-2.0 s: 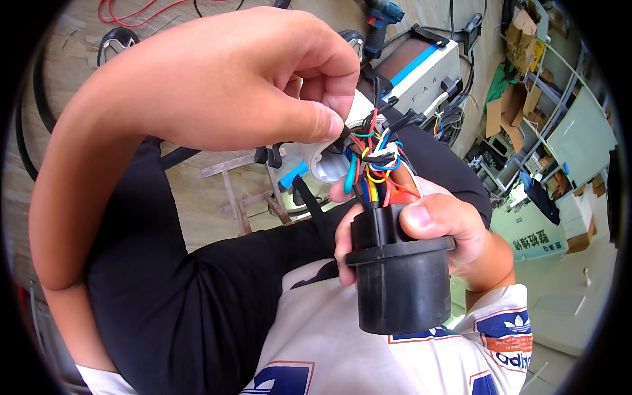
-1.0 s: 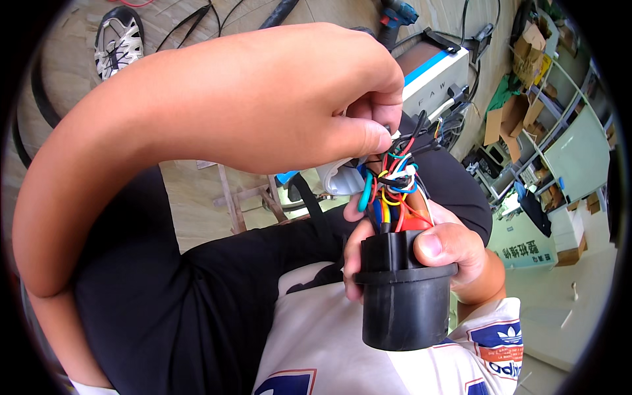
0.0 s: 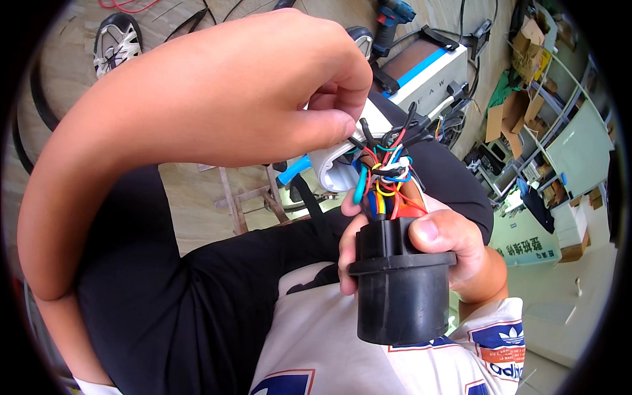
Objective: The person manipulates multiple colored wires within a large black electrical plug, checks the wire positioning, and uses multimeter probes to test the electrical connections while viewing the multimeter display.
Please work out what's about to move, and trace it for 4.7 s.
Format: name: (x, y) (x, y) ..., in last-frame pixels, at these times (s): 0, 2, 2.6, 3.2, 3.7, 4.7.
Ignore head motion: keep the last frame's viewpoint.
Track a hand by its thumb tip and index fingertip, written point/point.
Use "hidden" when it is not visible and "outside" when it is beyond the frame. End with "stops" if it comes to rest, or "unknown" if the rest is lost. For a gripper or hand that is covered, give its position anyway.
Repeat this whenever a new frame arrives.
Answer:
black charging plug head with colored wires: (401, 279) (397, 264) (400, 259) (394, 232) (395, 237) (430, 194)
white charging gun handle: (338, 163) (369, 130) (373, 121) (343, 119) (309, 94) (306, 31)
left hand: (346, 131)/(338, 119) (345, 153)/(337, 139) (352, 143)/(342, 133) (341, 116)/(325, 113) outside outside
right hand: (422, 232)/(346, 207) (408, 226)/(357, 206) (414, 214)/(359, 198) (405, 190)/(349, 178) (408, 189)/(357, 181) (421, 120)/(364, 130)

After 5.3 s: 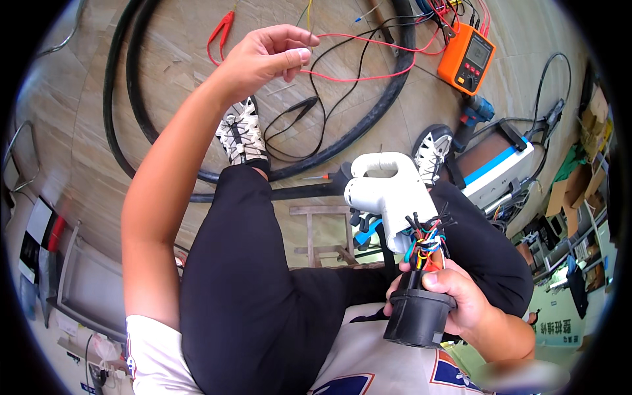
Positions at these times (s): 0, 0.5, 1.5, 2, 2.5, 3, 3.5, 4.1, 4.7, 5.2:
black charging plug head with colored wires: (419, 311) (417, 315) (416, 324) (419, 312) (415, 311) (415, 301) (421, 283) (448, 220) (442, 237) (443, 235)
white charging gun handle: (391, 194) (390, 189) (399, 253) (392, 215) (394, 219) (394, 213) (406, 207) (415, 171) (420, 206) (421, 215)
thin metal pin: hidden hidden hidden hidden hidden hidden (376, 218) (419, 188) (452, 162) (455, 179)
left hand: (308, 52)/(316, 45) (291, 51)/(297, 47) (402, 228)/(411, 214) (285, 96)/(280, 90) (280, 81)/(277, 77) (312, 100)/(312, 91) (390, 206)/(386, 205) (412, 181)/(401, 180) (458, 168)/(452, 168) (453, 196)/(451, 191)
right hand: (427, 280)/(406, 266) (425, 282)/(400, 265) (431, 302)/(402, 273) (434, 284)/(407, 271) (429, 280)/(400, 275) (433, 261)/(399, 262) (433, 238)/(403, 245) (442, 185)/(426, 188) (446, 206)/(449, 181) (449, 202)/(446, 197)

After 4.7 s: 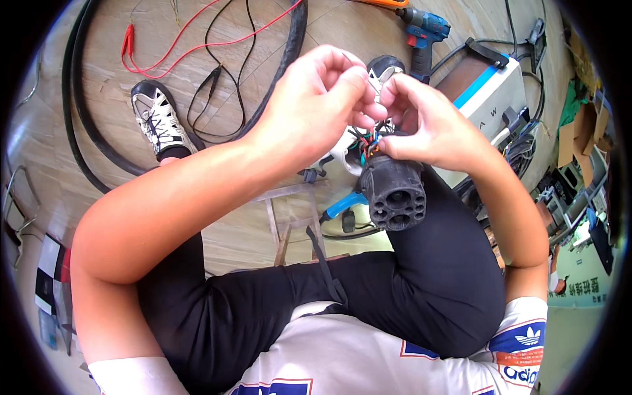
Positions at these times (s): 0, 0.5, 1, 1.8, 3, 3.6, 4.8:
black charging plug head with colored wires: (393, 191) (394, 188) (396, 198) (396, 200) (386, 200) (384, 199) (386, 209)
white charging gun handle: (346, 150) (350, 162) (354, 167) (353, 129) (332, 140) (326, 141) (329, 147)
thin metal pin: (357, 67) (385, 97) (415, 120) (376, 146) (365, 155) (362, 157) (364, 166)
left hand: (367, 71)/(368, 78) (385, 119)/(385, 116) (362, 146)/(366, 134) (359, 153)/(352, 149) (348, 161)/(356, 162) (348, 164)/(355, 165) (361, 170)/(362, 173)
right hand: (385, 141)/(386, 106) (388, 133)/(385, 130) (415, 129)/(401, 136) (394, 152)/(391, 147) (381, 151)/(378, 152) (377, 152)/(373, 155) (373, 166)/(371, 163)

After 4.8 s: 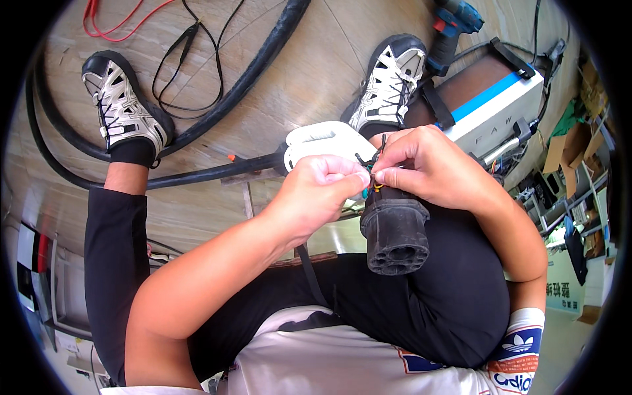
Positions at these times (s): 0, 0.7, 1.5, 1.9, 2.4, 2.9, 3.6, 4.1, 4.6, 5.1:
black charging plug head with colored wires: (395, 229) (394, 227) (409, 242) (461, 263) (423, 111) (448, 145) (438, 154) stops
white charging gun handle: (329, 143) (329, 141) (349, 152) (349, 85) (299, 40) (273, 6) (310, 26) (314, 31) stops
thin metal pin: (372, 173) (376, 174) hidden hidden hidden outside (382, 44) (380, 70) stops
left hand: (368, 177)/(367, 180) (356, 184)/(354, 166) (346, 173)/(336, 117) (344, 109)/(311, 35) (309, 79)/(275, 7) (441, 140)/(398, 97) (359, 98)/(346, 81) (359, 89)/(357, 89) (357, 91)/(358, 87) (364, 91)/(363, 88)
right hand: (384, 175)/(381, 169) (387, 168)/(394, 170) (401, 187)/(408, 184) (470, 160)/(469, 160) outside outside (400, 31)/(396, 45) (401, 55)/(395, 56) (398, 53)/(407, 61) (399, 62)/(389, 56)

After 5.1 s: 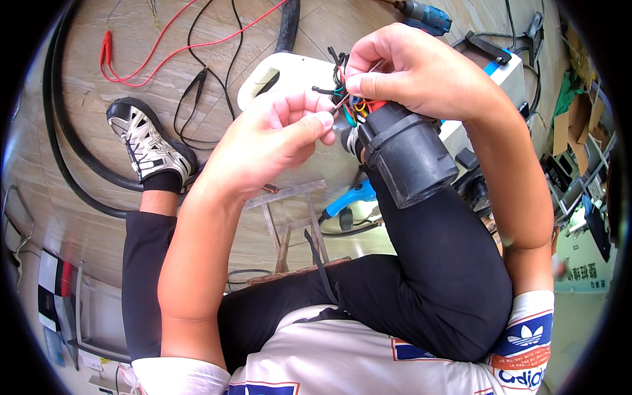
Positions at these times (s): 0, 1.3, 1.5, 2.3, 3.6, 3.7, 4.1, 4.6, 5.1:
black charging plug head with colored wires: (408, 154) (406, 151) (407, 150) (399, 139) (398, 140) (397, 141) (395, 135) (403, 138) (411, 136)
white charging gun handle: (291, 76) (290, 77) (291, 75) (289, 71) (304, 67) (304, 69) (300, 69) (297, 71) (290, 75)
thin metal pin: (345, 99) (356, 85) (358, 80) hidden hidden hidden hidden (399, 22) (353, 44)
left hand: (334, 118)/(336, 115) (343, 106)/(343, 113) (343, 105)/(343, 113) (351, 115)/(337, 122) (353, 110)/(340, 120) (353, 111)/(340, 121) (350, 109)/(339, 116) (341, 123)/(337, 117) (341, 120)/(340, 108)
right hand: (359, 89)/(355, 84) (375, 61)/(377, 68) (367, 61)/(370, 70) (354, 49)/(357, 60) (329, 29)/(332, 31) (328, 29)/(331, 31) (327, 20)/(323, 10) (407, 14)/(394, 25) (356, 41)/(337, 40)

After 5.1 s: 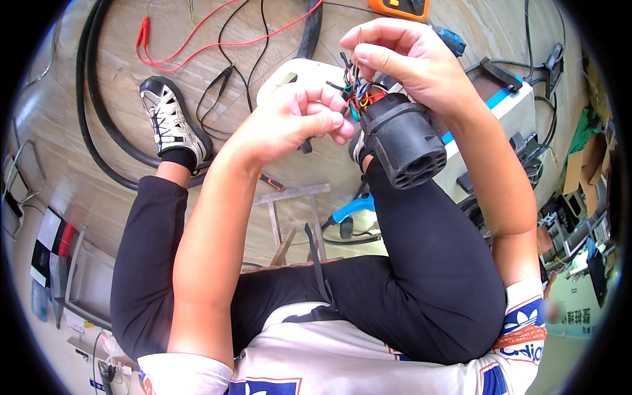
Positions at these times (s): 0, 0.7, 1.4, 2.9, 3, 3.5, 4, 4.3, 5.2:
thin metal pin: (355, 54) (358, 78) (359, 79) stops
right hand: (357, 52)/(344, 50) (367, 56)/(358, 51) (369, 60)/(365, 62) (368, 58)/(370, 63) (368, 62)/(371, 66) (366, 72)/(370, 75) (368, 67)/(369, 72) (371, 65)/(372, 70) (374, 70)/(374, 72)

